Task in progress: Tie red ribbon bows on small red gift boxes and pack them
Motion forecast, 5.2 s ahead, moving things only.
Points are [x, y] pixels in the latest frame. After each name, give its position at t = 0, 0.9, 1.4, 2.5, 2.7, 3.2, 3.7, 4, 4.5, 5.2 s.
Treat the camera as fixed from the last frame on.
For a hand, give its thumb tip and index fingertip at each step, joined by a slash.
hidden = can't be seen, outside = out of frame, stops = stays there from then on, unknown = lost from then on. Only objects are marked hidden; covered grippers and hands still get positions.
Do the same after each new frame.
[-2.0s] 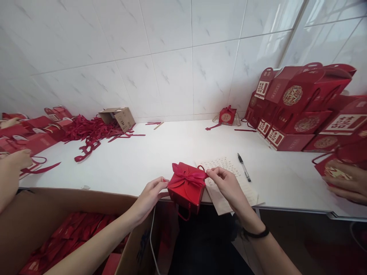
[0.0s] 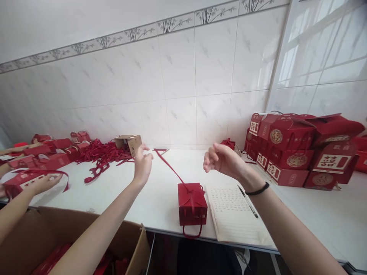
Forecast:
small red gift box: [192, 205] [189, 205] [192, 211] [191, 196] stops
red satin ribbon: hidden [190, 196] [188, 196] [192, 185] [192, 186] [191, 190] [194, 184] [195, 184] [192, 183] [190, 182]
right hand: [208, 147]/[212, 163] [196, 201]/[205, 203] [190, 196]/[191, 200] [195, 182]/[195, 183] [194, 187]/[196, 185] [193, 188]/[197, 185] [198, 183]/[203, 181] [194, 179]/[198, 174] [201, 183]/[201, 184] [198, 157]/[198, 157]

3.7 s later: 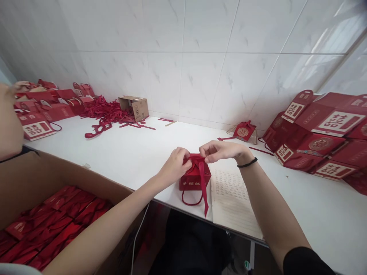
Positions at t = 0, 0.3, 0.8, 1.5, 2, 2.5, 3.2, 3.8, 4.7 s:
red satin ribbon: [198, 161] [199, 162] [197, 161] [196, 159] [202, 155] [200, 153] [198, 152] [197, 158] [195, 155]
left hand: [188, 159]/[189, 160] [189, 159]/[190, 159] [187, 158]/[191, 158] [185, 156]/[187, 155] [171, 146]/[169, 157] [169, 148]/[164, 155] [177, 117]/[176, 126] [177, 143]/[174, 141] [180, 145]/[175, 143]
right hand: [205, 163]/[211, 160] [201, 157]/[207, 151] [208, 162]/[206, 163] [216, 129]/[214, 130] [241, 103]/[240, 111] [249, 123]/[253, 123] [233, 139]/[234, 136] [212, 157]/[217, 159] [210, 150]/[222, 150]

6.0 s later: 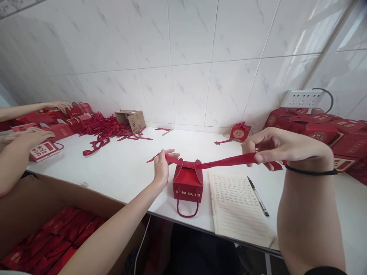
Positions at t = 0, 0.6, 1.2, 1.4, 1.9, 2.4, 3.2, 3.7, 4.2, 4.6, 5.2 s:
small red gift box: [188, 183] [188, 183] [186, 185] [187, 188] [189, 189] [191, 197] stops
red satin ribbon: [196, 165] [193, 159] [186, 131] [198, 127] [195, 112] [204, 123] [185, 136] [182, 137] [183, 139] [186, 137] [181, 135]
left hand: [164, 149]/[174, 151] [163, 134]/[170, 135] [180, 115]/[197, 121] [192, 120]/[198, 124] [181, 113]/[178, 120] [206, 128]/[208, 126] [186, 114]/[187, 122] [182, 113]/[184, 122] [185, 116]/[189, 120] [186, 122]/[187, 131] [176, 118]/[180, 126]
right hand: [250, 158]/[258, 162] [228, 128]/[216, 125] [200, 121]/[200, 136] [198, 124]/[198, 134] [201, 124]/[203, 137] [196, 129]/[205, 139] [203, 128]/[208, 129] [193, 157]/[195, 161] [185, 154]/[188, 145] [197, 146]/[188, 138] [192, 133]/[187, 128]

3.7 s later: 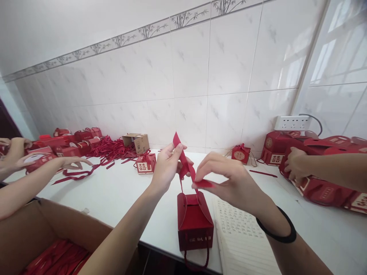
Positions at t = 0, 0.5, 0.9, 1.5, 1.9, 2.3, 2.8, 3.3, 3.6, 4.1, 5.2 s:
red satin ribbon: [185, 164] [186, 166] [189, 162] [185, 162] [193, 163] [192, 188] [194, 202] [195, 205] [194, 205] [195, 206] [192, 202]
left hand: [185, 143]/[186, 149] [187, 146]/[191, 148] [188, 151]/[189, 158] [180, 147]/[183, 153] [171, 157]/[174, 155] [153, 183]/[154, 182] [144, 202]/[145, 204] [176, 209]/[175, 211] [180, 207]/[175, 218] [176, 213]/[166, 219] [184, 200]/[177, 208]
right hand: [195, 183]/[197, 186] [188, 179]/[191, 170] [199, 171]/[191, 163] [193, 160]/[189, 155] [208, 157]/[213, 157] [236, 176]/[244, 186] [253, 202]/[260, 207] [212, 196]/[215, 206] [209, 209]/[220, 219] [216, 212]/[225, 215] [194, 194]/[193, 198]

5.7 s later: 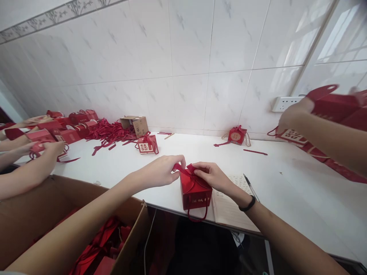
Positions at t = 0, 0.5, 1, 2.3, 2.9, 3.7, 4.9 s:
red satin ribbon: [190, 171] [189, 172] [191, 169] [193, 174] [192, 176] [194, 177] [196, 179]
left hand: [179, 173]/[184, 170] [182, 173]/[180, 176] [194, 161]/[193, 164] [193, 168]/[195, 174] [187, 167]/[190, 175] [183, 176]/[182, 181] [187, 179]/[189, 178]
right hand: [193, 171]/[189, 171] [192, 171]/[191, 171] [191, 174]/[194, 167] [199, 171]/[196, 172] [200, 173]/[197, 178] [208, 176]/[206, 178] [193, 162]/[197, 168]

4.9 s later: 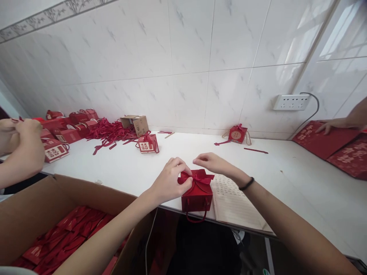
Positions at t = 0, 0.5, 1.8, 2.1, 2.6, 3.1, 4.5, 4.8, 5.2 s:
small red gift box: [197, 192] [198, 194] [198, 193] [197, 193] [198, 192] [197, 192] [194, 189] [183, 189] [186, 188]
red satin ribbon: [197, 178] [199, 180] [198, 178] [196, 175] [194, 178] [194, 179] [193, 176] [184, 183] [184, 183]
left hand: [188, 178]/[190, 177] [193, 181]/[196, 183] [196, 182]/[195, 185] [195, 182]/[194, 184] [192, 180]/[189, 172] [187, 178]/[182, 187] [179, 176]/[171, 167] [175, 174]/[173, 169] [179, 178]/[184, 175]
right hand: [194, 161]/[198, 167] [185, 170]/[184, 172] [206, 173]/[212, 178] [199, 161]/[201, 166] [200, 157]/[205, 156] [200, 178]/[210, 185] [209, 182]/[206, 176] [211, 190]/[208, 193] [191, 202]/[180, 198]

